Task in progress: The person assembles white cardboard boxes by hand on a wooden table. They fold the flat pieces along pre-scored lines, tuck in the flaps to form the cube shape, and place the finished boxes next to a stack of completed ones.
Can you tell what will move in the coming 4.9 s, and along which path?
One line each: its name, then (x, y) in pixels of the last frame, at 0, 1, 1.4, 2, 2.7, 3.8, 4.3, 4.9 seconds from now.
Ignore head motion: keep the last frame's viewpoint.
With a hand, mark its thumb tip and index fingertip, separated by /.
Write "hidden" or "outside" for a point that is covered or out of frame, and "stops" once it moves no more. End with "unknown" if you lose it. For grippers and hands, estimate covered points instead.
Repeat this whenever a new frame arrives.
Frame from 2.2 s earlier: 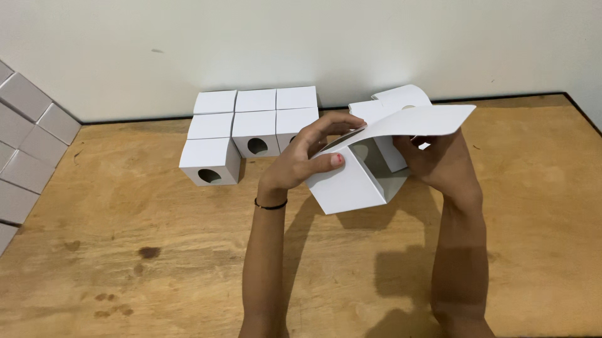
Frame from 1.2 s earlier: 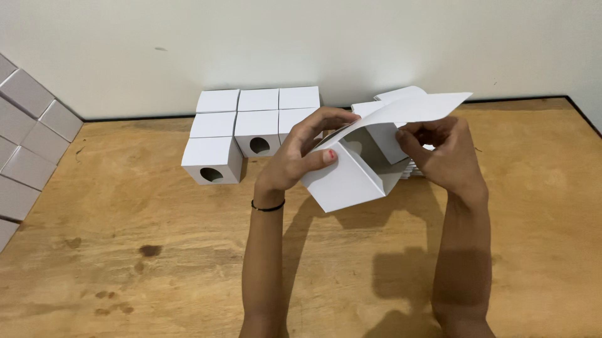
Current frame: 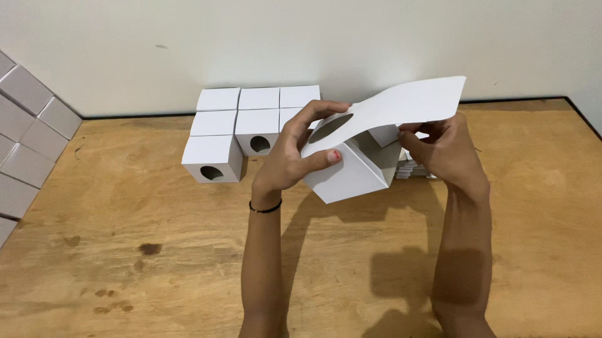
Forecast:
white cardboard box with oval window: (356, 152) (359, 157) (367, 163) (369, 169) (370, 149) (366, 147) (383, 142) (371, 139)
left hand: (338, 158)/(346, 106) (343, 150)/(352, 119) (352, 157)/(364, 118) (353, 162)/(372, 128) (324, 155)/(330, 76) (338, 127)/(351, 109) (353, 151)/(353, 112) (368, 151)/(367, 134)
right hand: (404, 135)/(398, 129) (402, 135)/(401, 129) (404, 129)/(414, 102) (400, 131)/(404, 127) (394, 178)/(407, 100) (388, 181)/(404, 127) (454, 151)/(428, 86) (373, 148)/(382, 128)

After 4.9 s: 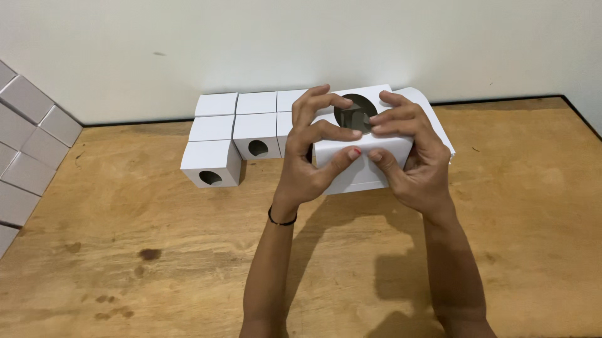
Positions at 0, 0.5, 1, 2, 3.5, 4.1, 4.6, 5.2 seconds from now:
left hand: (362, 153)/(360, 136) (370, 154)/(366, 141) (373, 150)/(372, 141) (355, 139)/(369, 142) (369, 143)/(367, 139) (350, 136)/(352, 136) (333, 126)/(335, 133) (330, 119)/(337, 119)
right hand: (366, 150)/(375, 130) (370, 148)/(371, 135) (374, 144)/(378, 137) (377, 144)/(385, 142) (375, 141)/(379, 141) (384, 145)/(386, 141) (395, 131)/(386, 127) (415, 146)/(388, 78)

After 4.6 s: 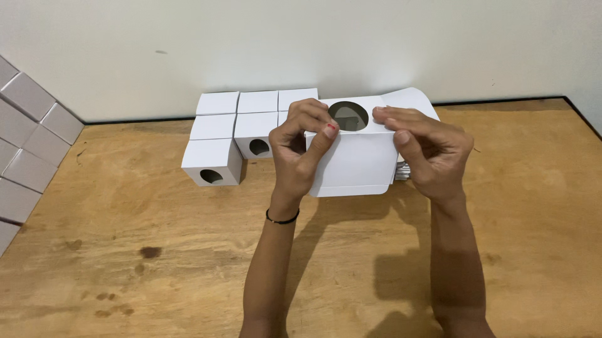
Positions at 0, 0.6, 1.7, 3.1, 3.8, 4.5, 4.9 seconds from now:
white cardboard box with oval window: (356, 146) (359, 145) (379, 145) (381, 156) (386, 158) (384, 158) (377, 154)
left hand: (334, 127)/(336, 134) (331, 119)/(338, 120) (360, 161)/(359, 107) (356, 160)/(369, 137) (378, 146)/(381, 146) (361, 142)/(381, 144) (358, 139)/(365, 140)
right hand: (396, 132)/(387, 128) (416, 147)/(389, 79) (417, 117)/(415, 86) (386, 148)/(388, 135) (383, 150)/(388, 145) (383, 149)/(388, 144) (403, 143)/(400, 141)

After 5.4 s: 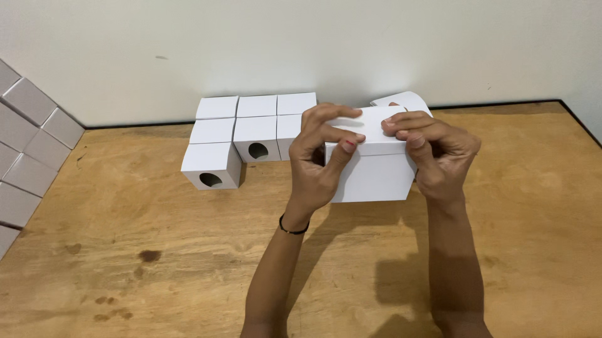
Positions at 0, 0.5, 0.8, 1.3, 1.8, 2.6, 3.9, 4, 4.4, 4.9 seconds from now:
white cardboard box with oval window: (372, 154) (375, 154) (380, 153) (383, 158) (380, 159) (375, 161) (367, 123) (364, 130) (368, 115) (283, 134)
left hand: (354, 140)/(362, 140) (372, 158)/(348, 93) (384, 163)/(358, 101) (391, 180)/(365, 105) (389, 180)/(365, 104) (389, 176)/(371, 107) (368, 158)/(321, 80) (343, 157)/(328, 85) (324, 117)/(317, 82) (288, 152)/(277, 112)
right hand: (413, 136)/(399, 137) (430, 128)/(413, 132) (417, 135)/(411, 132) (390, 157)/(387, 140) (394, 154)/(386, 142) (388, 162)/(371, 152) (396, 142)/(418, 88) (418, 133)/(433, 80) (402, 122)/(432, 69) (329, 137)/(343, 100)

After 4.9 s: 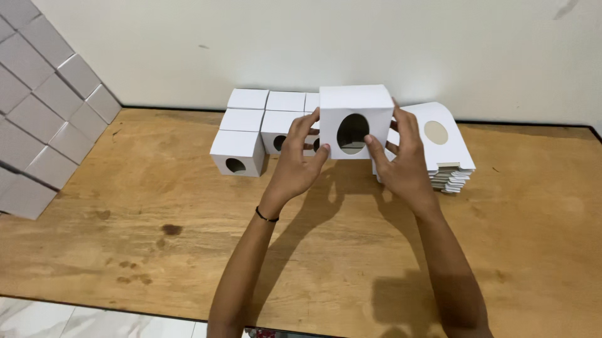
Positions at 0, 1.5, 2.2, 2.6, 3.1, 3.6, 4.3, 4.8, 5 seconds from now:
white cardboard box with oval window: (355, 122) (272, 151) (275, 153) (313, 137) stops
flat white cardboard box blank: (428, 139) (428, 139) (428, 139) (428, 139) (428, 139) (397, 119) (418, 100) (423, 85) (438, 72)
left hand: (326, 148)/(319, 109) (271, 172)/(265, 167) (271, 174)/(267, 172) (268, 176)/(266, 180) (345, 144)/(337, 153) (370, 133)/(358, 127) (383, 126)/(360, 109) (385, 99)/(377, 95) (392, 95)/(381, 95)
right hand: (368, 137)/(386, 102) (307, 176)/(311, 159) (308, 174)/(312, 161) (310, 178)/(315, 162) (352, 144)/(355, 139) (417, 126)/(432, 117) (433, 116)/(444, 111) (460, 102)/(453, 99) (460, 103)/(492, 73)

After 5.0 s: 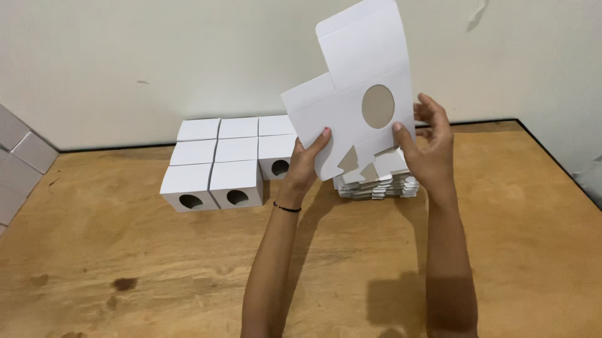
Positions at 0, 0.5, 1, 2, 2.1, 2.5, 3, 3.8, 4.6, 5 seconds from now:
flat white cardboard box blank: (357, 108) (377, 103) (377, 111) (388, 149) (386, 154) (361, 157) (390, 149) (384, 135) (399, 140) (372, 116)
left hand: (331, 124)/(324, 122) (353, 158)/(355, 137) (358, 203)/(380, 119) (366, 191)/(378, 140) (360, 197)/(375, 110) (355, 198)/(365, 102) (362, 192)/(352, 93) (318, 125)/(331, 142) (316, 122)/(332, 145) (299, 116)/(317, 137)
right hand: (397, 127)/(422, 96) (344, 165)/(392, 96) (346, 203)/(378, 108) (342, 217)/(373, 133) (345, 217)/(367, 141) (361, 227)/(360, 165) (378, 232)/(370, 144) (399, 120)/(413, 135) (475, 111)/(453, 131) (440, 115)/(421, 134)

